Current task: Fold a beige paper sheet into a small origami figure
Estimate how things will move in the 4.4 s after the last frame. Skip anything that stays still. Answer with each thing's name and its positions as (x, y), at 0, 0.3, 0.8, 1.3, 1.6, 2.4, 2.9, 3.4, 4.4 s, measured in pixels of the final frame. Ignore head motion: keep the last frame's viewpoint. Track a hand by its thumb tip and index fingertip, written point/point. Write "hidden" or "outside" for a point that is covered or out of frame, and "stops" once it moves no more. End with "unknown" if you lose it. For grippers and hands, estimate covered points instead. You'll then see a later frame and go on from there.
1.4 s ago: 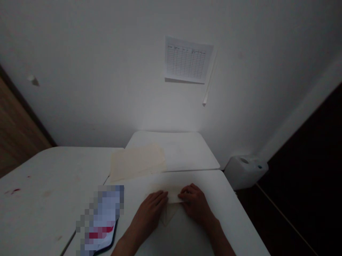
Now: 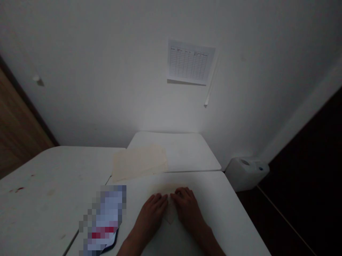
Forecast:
right hand: (177, 201)/(170, 196) (178, 202)/(168, 196) (177, 202)/(168, 195) (177, 202)/(168, 195) (177, 202)/(170, 195) (191, 197)/(187, 192) (174, 198)/(170, 198) (173, 199)/(168, 196) (173, 197)/(169, 193)

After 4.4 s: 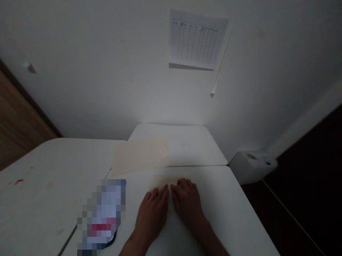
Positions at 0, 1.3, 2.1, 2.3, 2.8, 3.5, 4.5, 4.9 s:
left hand: (161, 203)/(170, 191) (160, 201)/(164, 189) (162, 201)/(161, 188) (160, 200)/(159, 188) (156, 197)/(156, 189) (158, 186)/(158, 176) (158, 187)/(160, 186) (156, 192)/(160, 188)
right hand: (175, 191)/(171, 188) (175, 189)/(172, 188) (189, 186)/(186, 184) (191, 186)/(188, 183) (193, 185)/(191, 183) (193, 184)/(190, 174) (190, 185)/(186, 180) (197, 184)/(190, 180)

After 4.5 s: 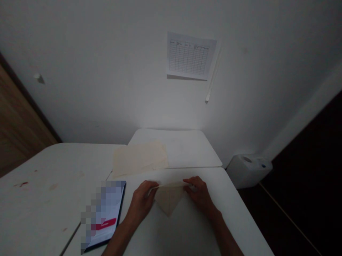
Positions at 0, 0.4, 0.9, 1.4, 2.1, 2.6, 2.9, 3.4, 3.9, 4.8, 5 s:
folded beige paper sheet: (170, 195) (173, 187) (172, 190) (170, 194) (171, 194) (172, 192) (172, 192) (172, 191) (170, 191) stops
left hand: (157, 188)/(158, 187) (155, 192)/(159, 188) (153, 197)/(163, 193) (154, 203)/(163, 197) (157, 206)/(161, 204) (158, 201)/(158, 195) (159, 198)/(159, 193) (159, 195)/(160, 197) (159, 195)/(160, 198) (158, 199)/(162, 194) (162, 211)/(169, 206)
right hand: (187, 186)/(184, 181) (193, 184)/(187, 180) (189, 193)/(182, 189) (187, 204)/(178, 200) (187, 204)/(184, 205) (187, 194)/(185, 190) (186, 193)/(186, 184) (186, 193)/(185, 182) (176, 206)/(171, 203) stops

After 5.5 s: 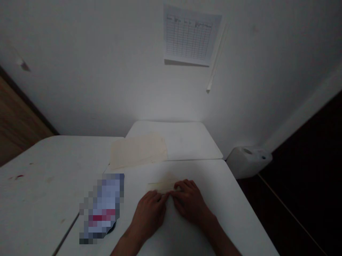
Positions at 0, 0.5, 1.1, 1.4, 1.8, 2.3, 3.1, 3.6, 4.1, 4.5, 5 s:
left hand: (161, 205)/(169, 196) (157, 208)/(165, 195) (146, 208)/(153, 196) (141, 209)/(146, 197) (159, 192)/(161, 184) (165, 186)/(166, 186) (163, 187)/(164, 189) stops
right hand: (175, 199)/(168, 194) (174, 199)/(170, 196) (175, 198)/(169, 195) (174, 198)/(170, 195) (174, 198)/(169, 195) (179, 188)/(177, 181) (180, 186)/(179, 178) (180, 187)/(177, 182) (175, 199)/(171, 197) (175, 200)/(170, 197) (178, 199)/(174, 193)

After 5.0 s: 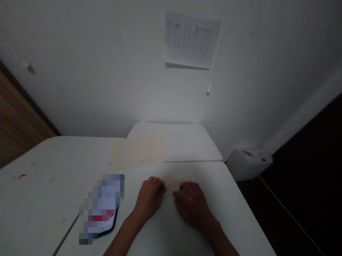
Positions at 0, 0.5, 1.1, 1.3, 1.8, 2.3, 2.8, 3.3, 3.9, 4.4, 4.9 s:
left hand: (163, 188)/(164, 191) (164, 188)/(164, 190) (163, 188)/(164, 191) (164, 188)/(164, 191) (161, 190)/(165, 187) (161, 206)/(170, 195) (148, 215)/(151, 203) (148, 214)/(149, 200) (165, 210)/(168, 190) unknown
right hand: (178, 200)/(174, 194) (183, 193)/(182, 194) (188, 189)/(185, 189) (179, 199)/(173, 194) (176, 197)/(173, 196) (176, 198)/(173, 195) (177, 197)/(173, 195) (176, 197)/(173, 196) (177, 198)/(173, 196) (171, 204)/(166, 194) (173, 204)/(170, 188)

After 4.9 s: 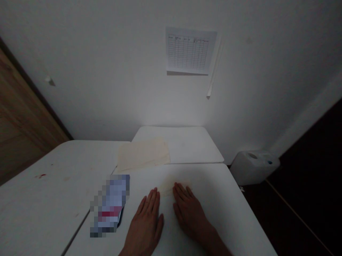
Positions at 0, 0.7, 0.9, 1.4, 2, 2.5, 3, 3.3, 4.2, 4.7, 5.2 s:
folded beige paper sheet: (168, 186) (172, 186) (172, 185) (176, 179) (176, 178) (176, 180) (179, 183) (178, 181) (176, 181) stops
left hand: (161, 214)/(162, 194) (160, 211)/(161, 193) (163, 201)/(161, 191) (171, 188)/(172, 179) (166, 185)/(170, 174) (165, 184)/(169, 184) (163, 190)/(170, 186) (164, 193)/(172, 189) (165, 197)/(172, 198) (163, 194)/(167, 193) (165, 192)/(167, 190)
right hand: (175, 204)/(172, 188) (188, 195)/(190, 181) (189, 190)/(188, 180) (186, 181)/(184, 175) (184, 182)/(183, 171) (186, 180)/(184, 180) (191, 182)/(186, 183) (188, 185)/(182, 182) (181, 193)/(175, 188) (178, 195)/(173, 195) (175, 194)/(173, 195)

